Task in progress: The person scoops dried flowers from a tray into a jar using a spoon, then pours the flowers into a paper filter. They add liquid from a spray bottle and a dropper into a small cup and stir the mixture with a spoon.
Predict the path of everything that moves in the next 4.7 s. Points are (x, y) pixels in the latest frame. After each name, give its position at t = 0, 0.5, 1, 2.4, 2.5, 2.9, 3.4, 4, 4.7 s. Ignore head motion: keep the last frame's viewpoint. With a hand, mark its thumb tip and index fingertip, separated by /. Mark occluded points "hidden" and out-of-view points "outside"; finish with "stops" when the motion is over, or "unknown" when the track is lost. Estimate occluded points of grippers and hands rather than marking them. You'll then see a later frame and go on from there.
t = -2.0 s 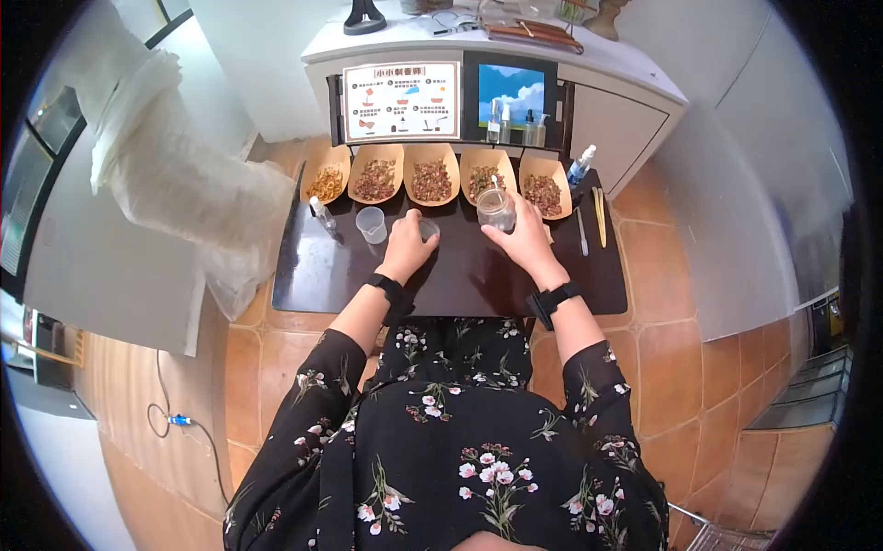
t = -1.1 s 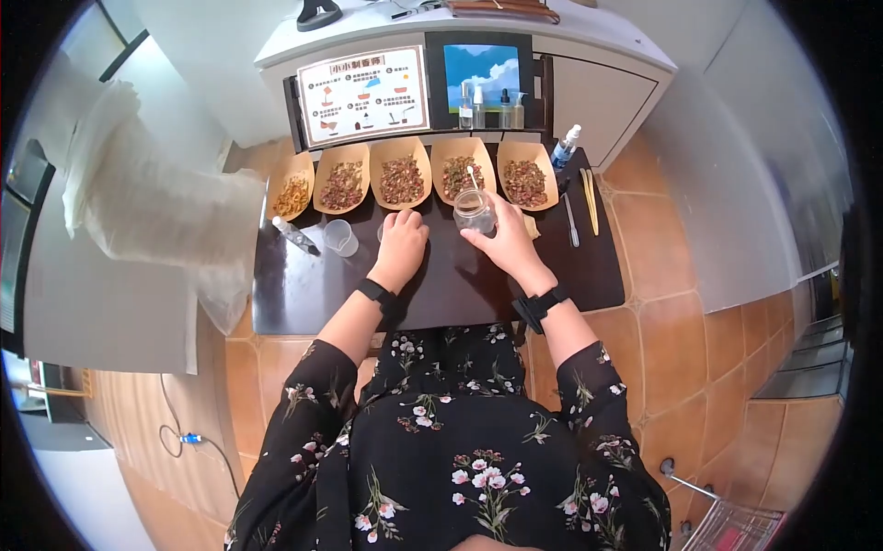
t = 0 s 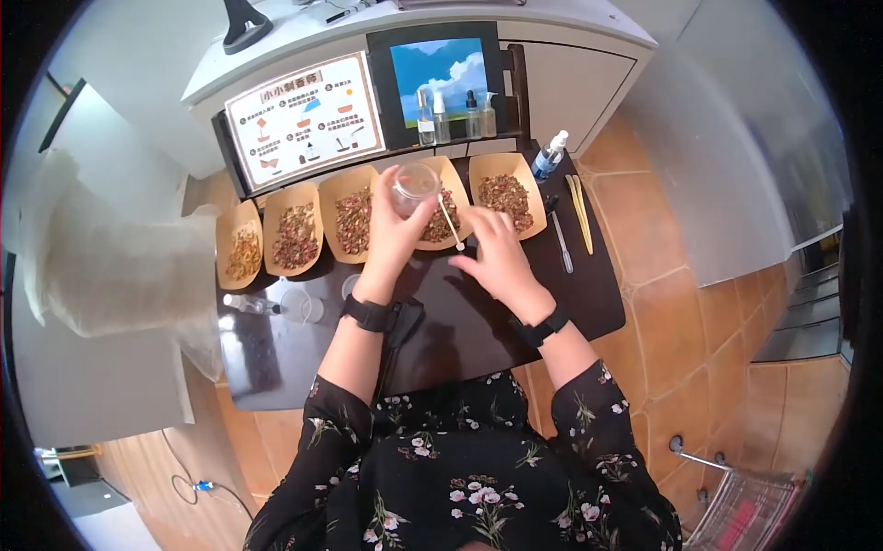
small clear jar: (414, 190) (426, 173) (445, 190) (468, 200) stops
long white spoon: (450, 222) (449, 216) (553, 195) (513, 203) (517, 199) (524, 209) (528, 200) (535, 203) (519, 200)
left hand: (431, 200)/(398, 171) (444, 189)/(407, 151) (454, 207)/(429, 165) (473, 218)/(465, 176) stops
right hand: (454, 257)/(466, 201) (461, 246)/(459, 236) (580, 188)/(581, 183) (548, 201)/(552, 200) (554, 200)/(559, 198) (555, 205)/(559, 208) (562, 200)/(566, 204) (563, 206)/(566, 209) (556, 200)/(558, 202)

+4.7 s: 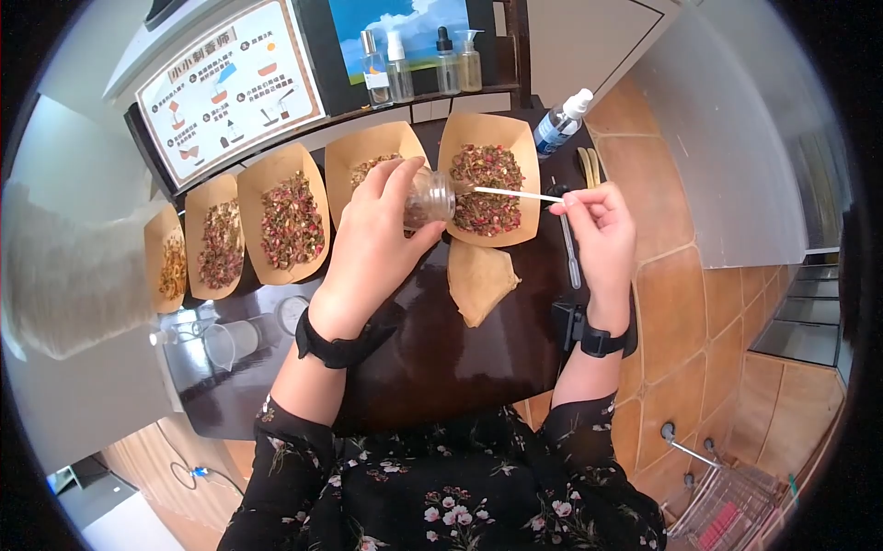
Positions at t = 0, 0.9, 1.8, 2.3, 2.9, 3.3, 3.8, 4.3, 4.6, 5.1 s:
long white spoon: (512, 193) (520, 205) (512, 204) (519, 191) (532, 186) (514, 201) (516, 190) (524, 196) (511, 210) (491, 202)
right hand: (568, 197)/(571, 200) (569, 200)/(573, 206) (561, 201)/(566, 207) (570, 194)/(573, 199) (577, 196)/(580, 200) (561, 199)/(566, 205) (566, 196)/(569, 201) (572, 200)/(575, 205) (559, 207)/(563, 210) (548, 205)/(553, 204)

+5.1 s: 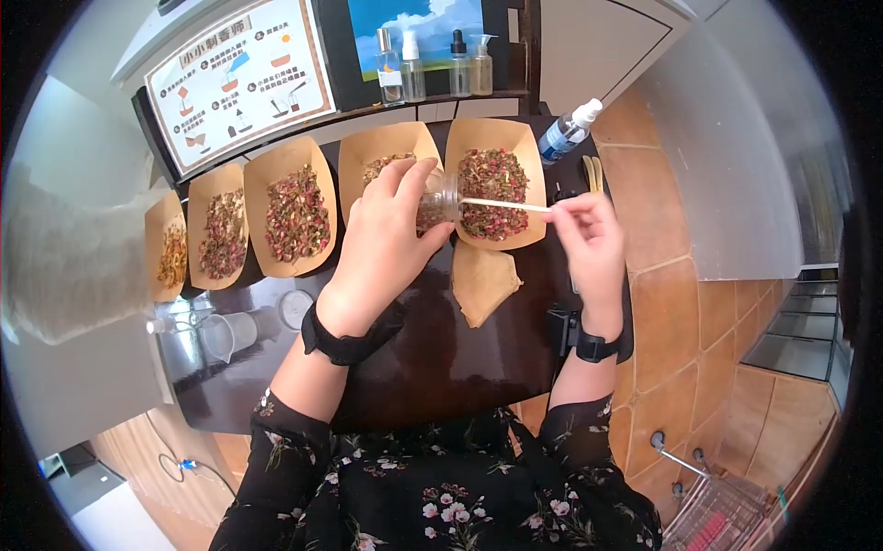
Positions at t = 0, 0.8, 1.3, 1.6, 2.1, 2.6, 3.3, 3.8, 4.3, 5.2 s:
small clear jar: (436, 198) (436, 197) (421, 192) (391, 188) (319, 187) (342, 198) (339, 197) (341, 206) stops
long white spoon: (499, 204) (516, 207) (488, 191) (482, 181) (440, 171) (445, 185) (439, 197) (404, 196) (438, 207) (420, 184)
left hand: (440, 225)/(429, 160) (439, 224)/(430, 160) (427, 218)/(411, 154) (403, 217)/(377, 156) (336, 205)/(300, 161) (352, 224)/(319, 172) (348, 222)/(318, 171) (354, 230)/(325, 175) stops
right hand: (555, 210)/(560, 209) (566, 208)/(569, 213) (537, 200)/(541, 198) (539, 184)/(542, 186) (491, 170)/(486, 158) (495, 180)/(488, 176) (484, 189)/(470, 188) (469, 194)/(454, 188) (482, 192)/(472, 192) (484, 180)/(470, 177)

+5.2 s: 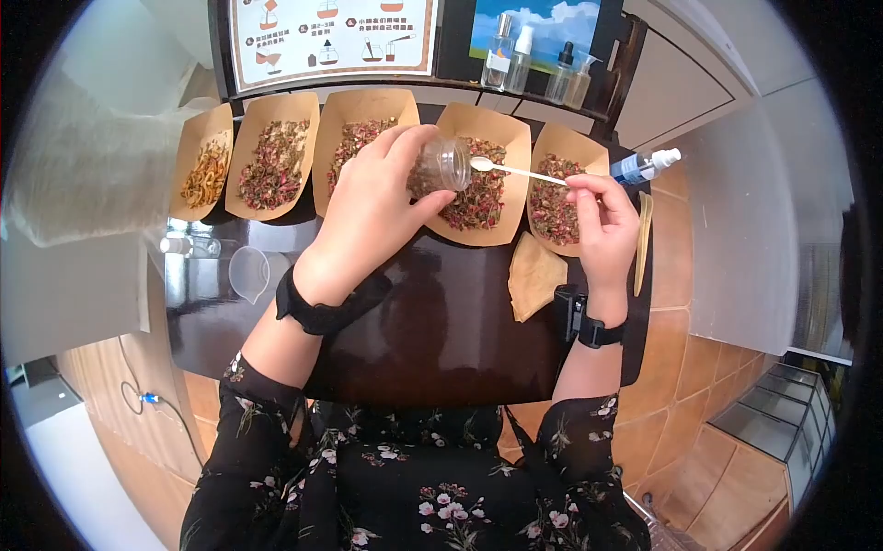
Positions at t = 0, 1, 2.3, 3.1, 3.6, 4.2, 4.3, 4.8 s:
long white spoon: (520, 172) (523, 176) (526, 169) (511, 194) (503, 176) (502, 193) (497, 193) (523, 170)
right hand: (580, 188)/(570, 181) (582, 191)/(572, 182) (581, 189)/(570, 180) (561, 199)/(548, 191) (568, 194)/(555, 184) (555, 200)/(544, 191) (549, 203)/(534, 196) (576, 190)/(564, 179)

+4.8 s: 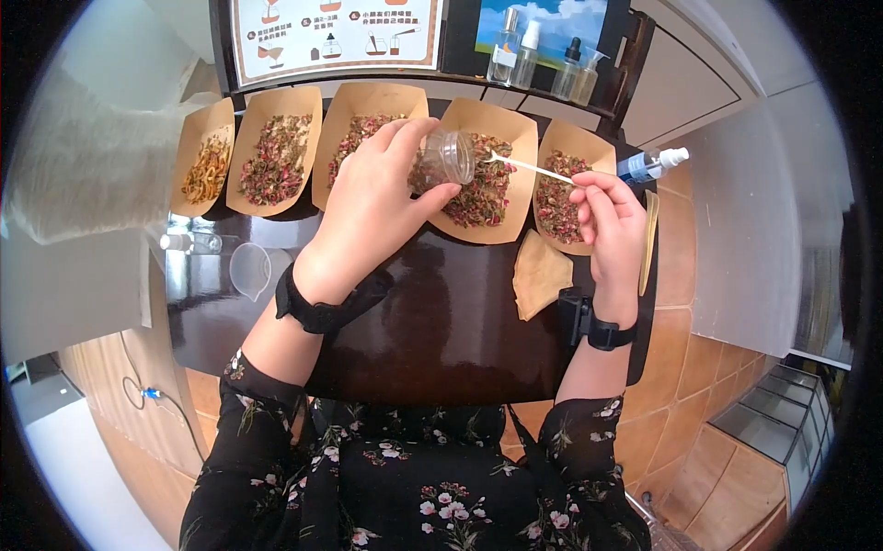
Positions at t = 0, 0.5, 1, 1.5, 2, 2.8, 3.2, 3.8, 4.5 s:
small clear jar: (444, 158) (442, 158) (441, 154) (441, 156) (441, 155) (441, 155) (401, 138) (302, 143) (298, 148)
long white spoon: (530, 167) (529, 197) (513, 186) (497, 172) (503, 185) (510, 164) (513, 155) (425, 134) (404, 167)
left hand: (445, 187)/(432, 122) (445, 185)/(430, 121) (443, 183)/(427, 117) (442, 183)/(427, 119) (442, 182)/(425, 119) (442, 182)/(424, 119) (411, 168)/(393, 94) (315, 169)/(291, 106) (303, 176)/(282, 117)
right hand: (583, 188)/(571, 176) (581, 192)/(570, 190) (565, 192)/(551, 187) (565, 191)/(552, 184) (555, 197)/(543, 191) (570, 190)/(558, 178) (576, 195)/(566, 180) (479, 135)/(469, 129) (457, 163)/(440, 160)

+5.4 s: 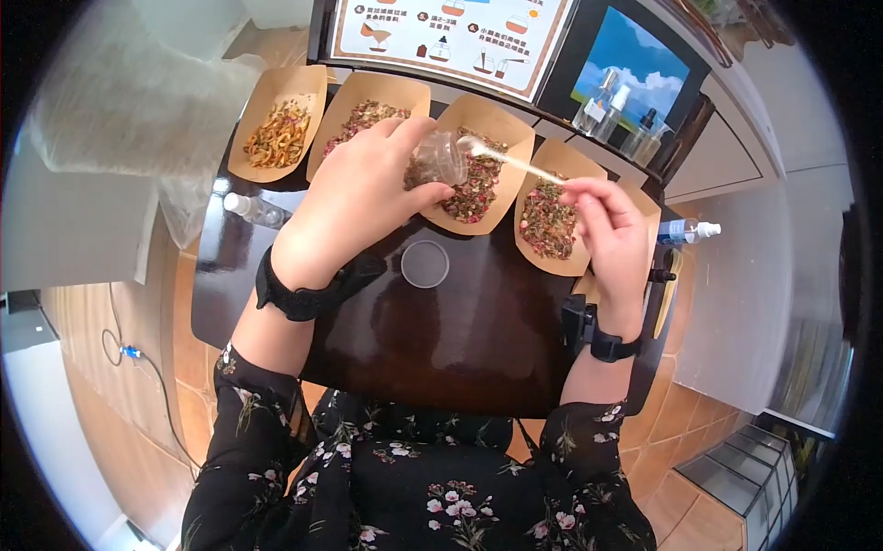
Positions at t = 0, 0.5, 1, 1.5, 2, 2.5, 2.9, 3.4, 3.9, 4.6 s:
long white spoon: (513, 161) (505, 172) (506, 178) (518, 168) (490, 195) (523, 165) (532, 165) (496, 198) (518, 179) (517, 203)
right hand: (580, 197)/(565, 184) (558, 198)/(542, 188) (560, 196)/(543, 186) (582, 197)/(564, 185) (542, 205)/(525, 199) (575, 191)/(560, 177) (586, 194)/(569, 184) (550, 206)/(532, 202) (567, 195)/(552, 185) (571, 206)/(561, 202)

